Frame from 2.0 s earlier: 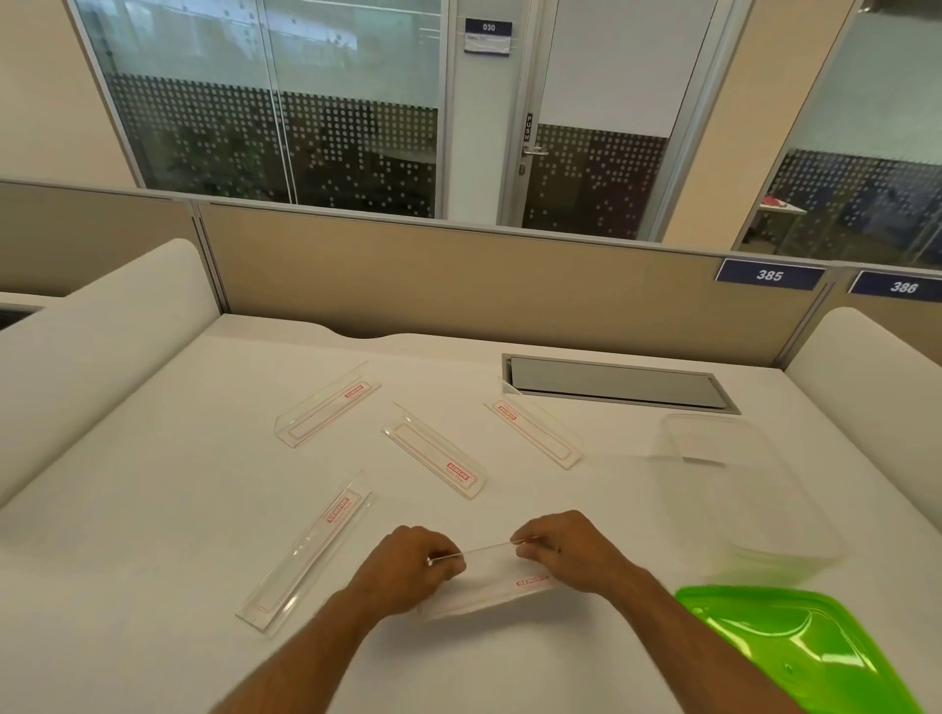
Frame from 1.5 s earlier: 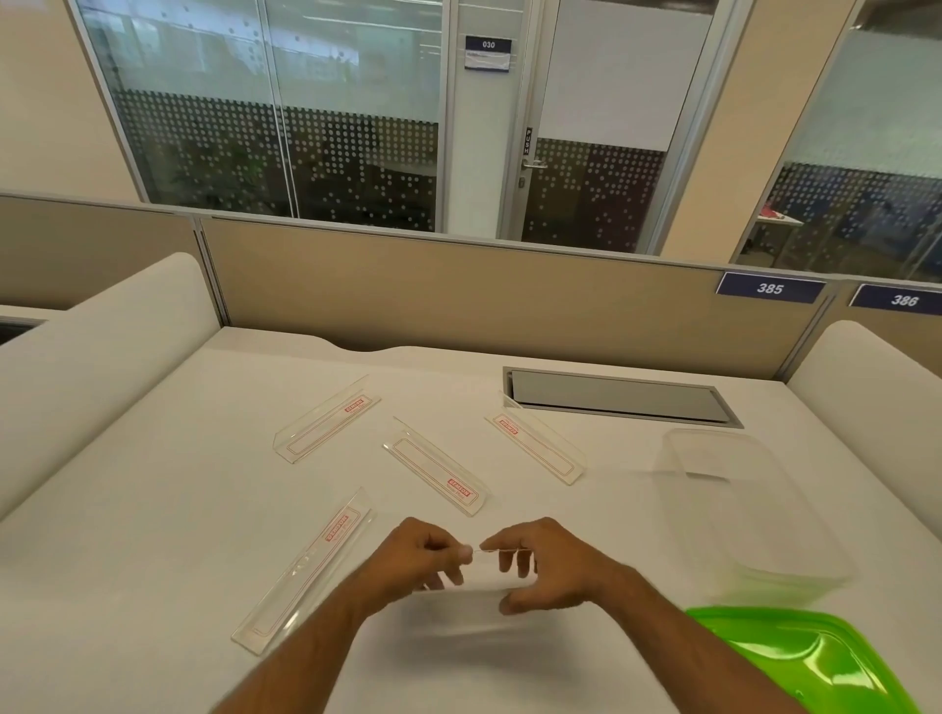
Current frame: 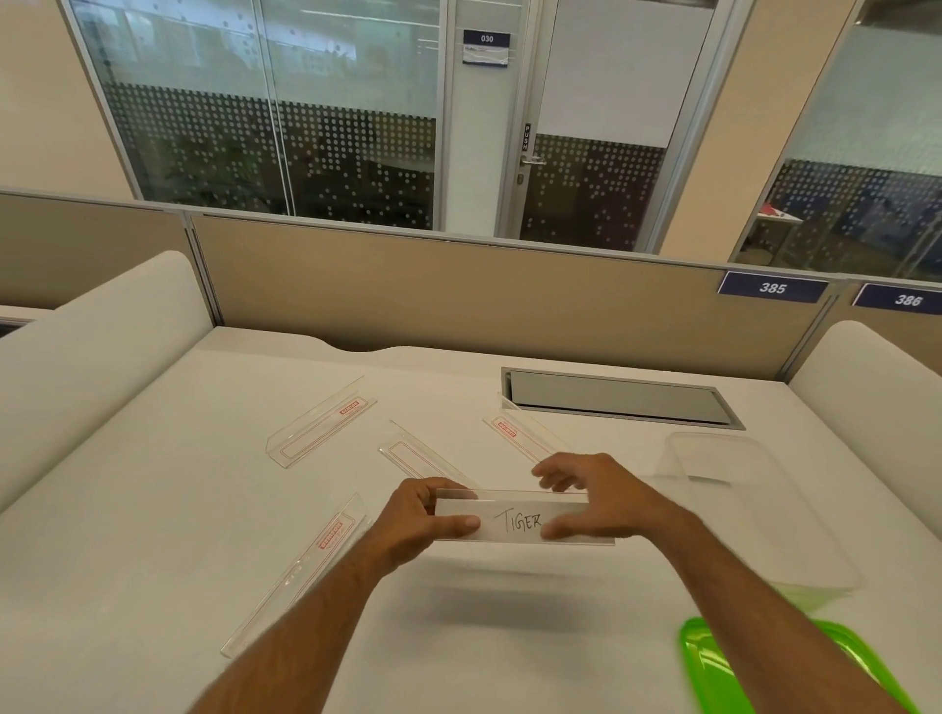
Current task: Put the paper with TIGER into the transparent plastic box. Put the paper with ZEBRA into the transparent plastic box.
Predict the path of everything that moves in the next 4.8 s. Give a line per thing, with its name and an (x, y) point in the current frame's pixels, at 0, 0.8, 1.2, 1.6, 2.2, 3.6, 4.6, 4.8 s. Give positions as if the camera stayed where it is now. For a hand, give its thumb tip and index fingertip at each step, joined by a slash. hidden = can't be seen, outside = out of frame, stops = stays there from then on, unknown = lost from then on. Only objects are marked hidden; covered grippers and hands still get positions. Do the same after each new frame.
TIGER paper in clear holder: (523, 518) (714, 449) (754, 509) (736, 518) (735, 521) (745, 520) stops
ZEBRA paper in clear holder: (530, 440) (530, 440) (530, 440) (530, 440) (530, 440) (544, 449) (589, 424) (594, 428)
left hand: (481, 525)/(476, 504) (572, 516)/(533, 459) (595, 534)/(550, 480) (596, 533)/(550, 474) (597, 532)/(551, 473) (519, 419)/(525, 421) (561, 404)/(548, 410) (565, 446)/(547, 419)
right hand: (543, 537)/(533, 477) (682, 457)/(724, 439) (723, 519)/(770, 511) (732, 535)/(750, 526) (725, 522)/(753, 519) (572, 443)/(563, 437) stops

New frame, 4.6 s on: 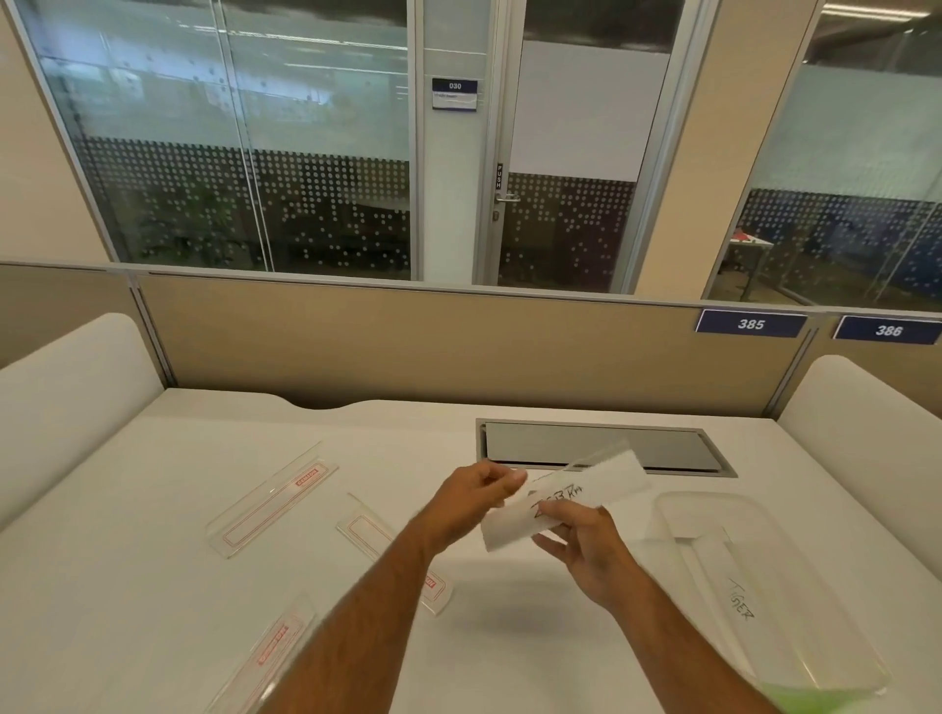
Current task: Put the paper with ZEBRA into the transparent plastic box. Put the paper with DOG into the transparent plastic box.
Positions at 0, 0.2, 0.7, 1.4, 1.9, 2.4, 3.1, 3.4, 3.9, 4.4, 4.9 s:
ZEBRA paper in clear holder: (564, 498) (569, 503) (542, 510) (532, 531) (562, 552) (687, 506) (715, 592) (714, 599) (709, 596) (698, 599) (687, 603)
left hand: (529, 479)/(518, 481) (536, 529)/(517, 492) (498, 550)/(489, 496) (488, 563)/(481, 503) (524, 575)/(518, 513) (557, 564)/(514, 495) (556, 607)/(515, 540) (555, 608)/(514, 540) (556, 609)/(515, 541) (536, 546)/(504, 479) (393, 527)/(372, 470)
right hand: (539, 511)/(537, 500) (540, 515)/(536, 510) (600, 499)/(609, 474) (574, 559)/(572, 518) (543, 594)/(536, 528) (657, 514)/(697, 492) (683, 595)/(710, 587) (693, 606)/(710, 593) (678, 574)/(717, 584) (587, 500)/(622, 457) (443, 536)/(475, 478)

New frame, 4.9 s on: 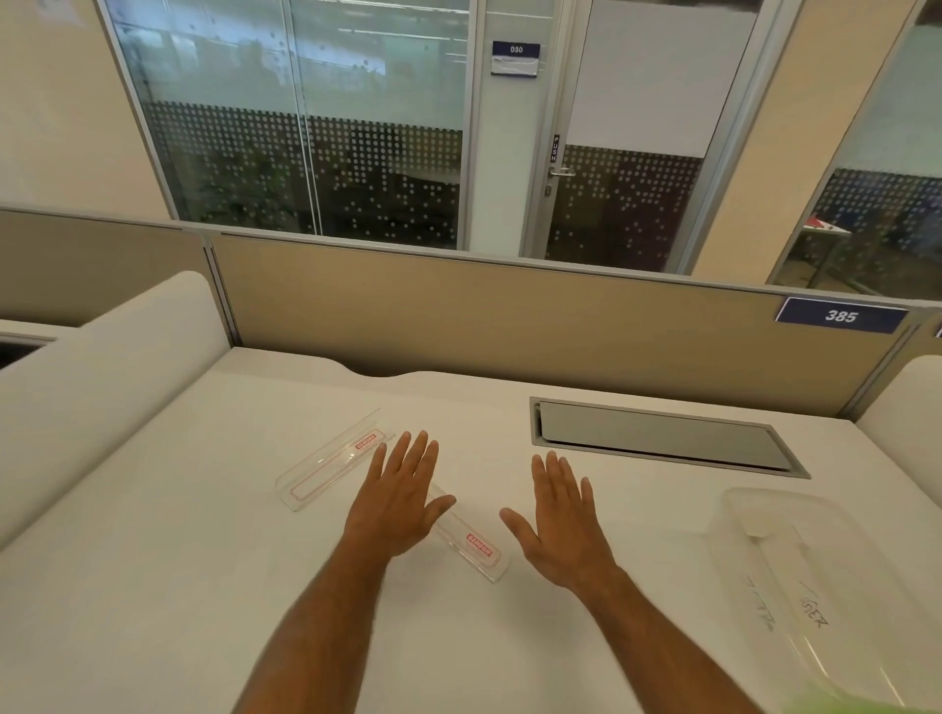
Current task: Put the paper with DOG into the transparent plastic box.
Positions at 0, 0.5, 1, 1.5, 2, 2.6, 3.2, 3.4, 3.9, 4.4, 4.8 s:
DOG paper in clear holder: (453, 533) (447, 524) (461, 534) (504, 491) (557, 482) (553, 495) (563, 527) (564, 531) (613, 519) (815, 525) (837, 578)
left hand: (454, 495)/(433, 439) (424, 490)/(432, 470) (441, 510)/(450, 510) (450, 421)/(439, 420) (530, 490)/(515, 475) (508, 531)/(500, 482) (515, 546)/(512, 492) (515, 549)/(513, 496) (537, 514)/(509, 449) (563, 556)/(527, 493) (573, 574)/(525, 513)
right hand: (506, 509)/(537, 455) (474, 523)/(474, 507) (475, 551)/(487, 513) (510, 509)/(515, 498) (520, 493)/(511, 482) (607, 472)/(614, 465) (568, 561)/(560, 500) (564, 566)/(558, 505) (606, 539)/(621, 490) (782, 537)/(839, 533) (805, 591)/(861, 591)

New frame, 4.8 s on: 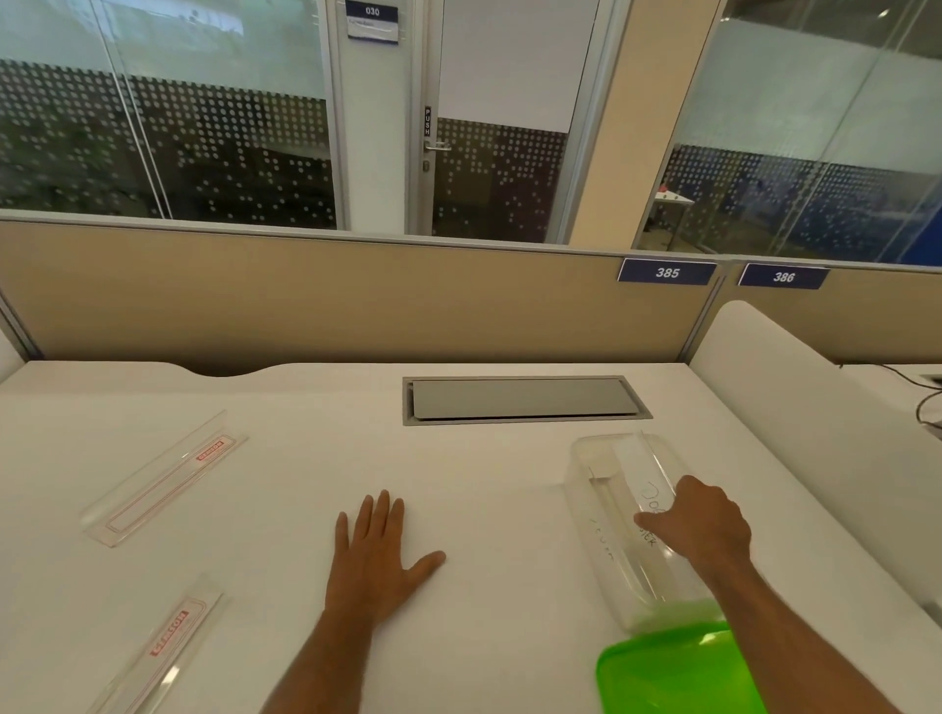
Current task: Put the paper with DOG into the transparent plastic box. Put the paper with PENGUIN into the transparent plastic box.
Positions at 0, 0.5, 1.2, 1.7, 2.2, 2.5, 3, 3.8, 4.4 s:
DOG paper in clear holder: (655, 504) (643, 522) (641, 532) stops
PENGUIN paper in clear holder: (158, 651) (158, 651) (158, 651) (158, 651) (158, 651) (158, 651) (152, 694) (256, 637) (332, 576)
left hand: (438, 549)/(394, 496) (438, 548)/(396, 495) (427, 543)/(385, 488) (359, 532)/(308, 467) (220, 579)/(153, 517) (157, 627)/(113, 577) (113, 704)/outside (205, 617)/(197, 625) (245, 611)/(258, 591)
right hand: (638, 519)/(679, 510) (636, 543)/(671, 530) (586, 453)/(611, 429) (429, 509)/(463, 441) (277, 574)/(308, 487) (199, 622)/(204, 542) (182, 624)/(167, 626) (268, 644)/(262, 592) (359, 561)/(369, 563)

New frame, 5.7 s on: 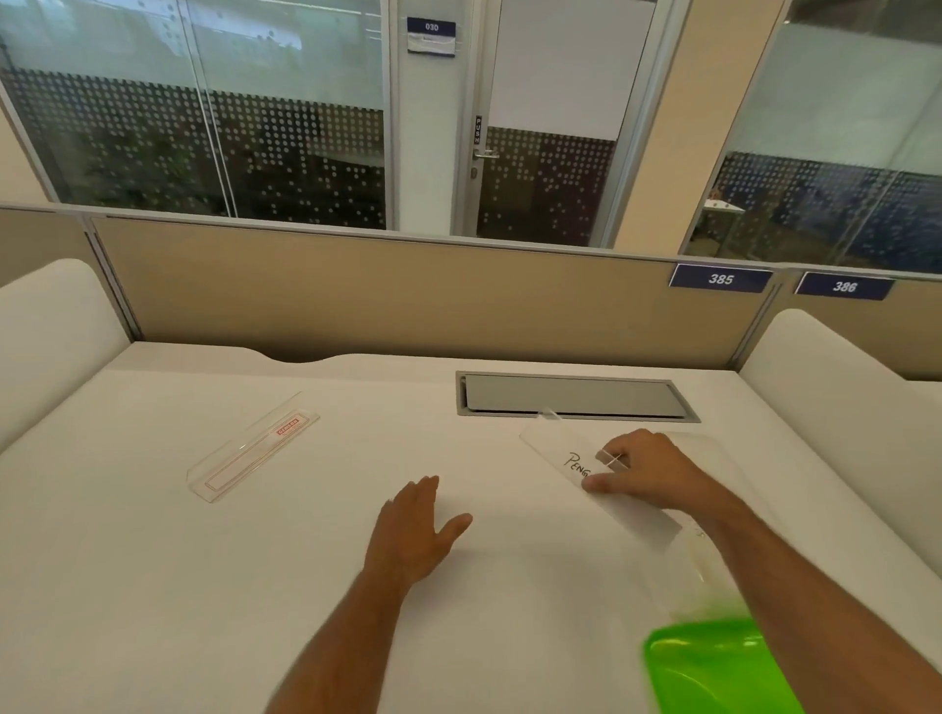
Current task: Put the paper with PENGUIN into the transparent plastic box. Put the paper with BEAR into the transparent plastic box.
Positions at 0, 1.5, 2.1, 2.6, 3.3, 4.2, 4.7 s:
PENGUIN paper in clear holder: (592, 474) (680, 517) (679, 518) hidden hidden hidden hidden
BEAR paper in clear holder: (253, 448) (253, 448) (253, 448) (253, 448) (253, 448) (268, 448) (306, 452)
left hand: (464, 515)/(430, 478) (477, 538)/(432, 486) (476, 539)/(432, 486) (408, 494)/(367, 443) (254, 456)/(208, 428) (232, 461)/(230, 457) (271, 452)/(278, 457)
right hand: (589, 480)/(604, 470) (653, 517)/(681, 523) (654, 513)/(679, 510) (548, 444)/(570, 405) (324, 435)/(335, 387) (305, 418)/(295, 419) (323, 470)/(322, 425)

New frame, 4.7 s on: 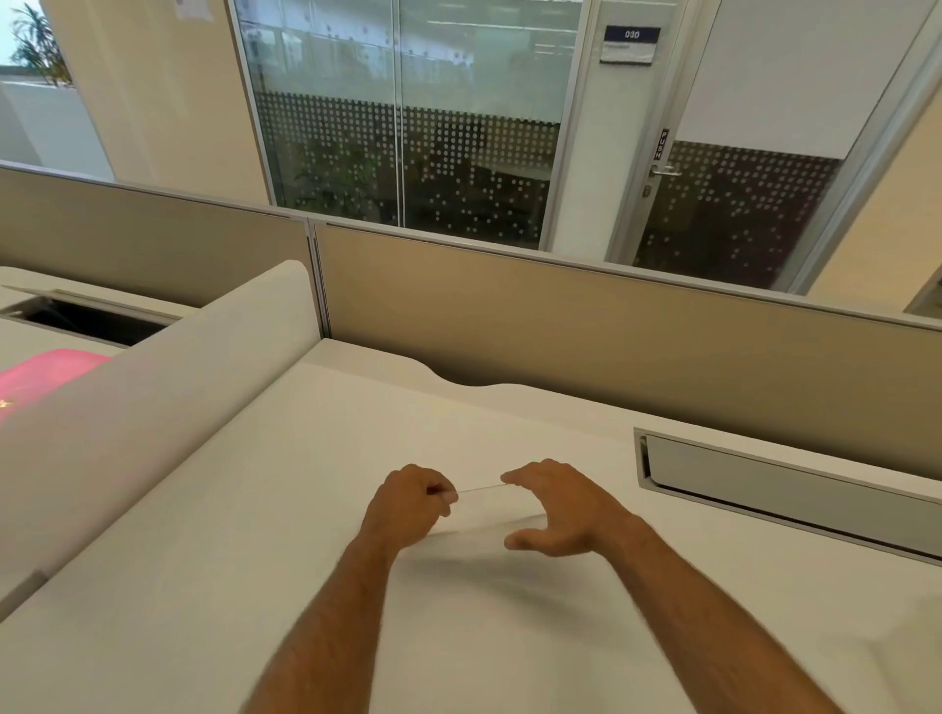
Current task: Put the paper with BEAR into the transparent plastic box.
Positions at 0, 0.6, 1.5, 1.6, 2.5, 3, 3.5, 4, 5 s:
BEAR paper in clear holder: (486, 508) (546, 532) (686, 561) (683, 568) (721, 648) (739, 692) (910, 663) outside outside
left hand: (449, 497)/(456, 506) (482, 452)/(483, 468) (619, 587)/(598, 538) (609, 586)/(594, 540) (629, 630)/(617, 582) (652, 667)/(639, 609) (667, 633)/(601, 543) (662, 682)/(600, 582) (663, 688)/(599, 587)
right hand: (505, 538)/(503, 477) (568, 548)/(567, 532) (672, 550)/(661, 535) (713, 548)/(707, 531) (728, 680)/(706, 582) outside/(692, 630) (865, 662)/(899, 618) outside outside

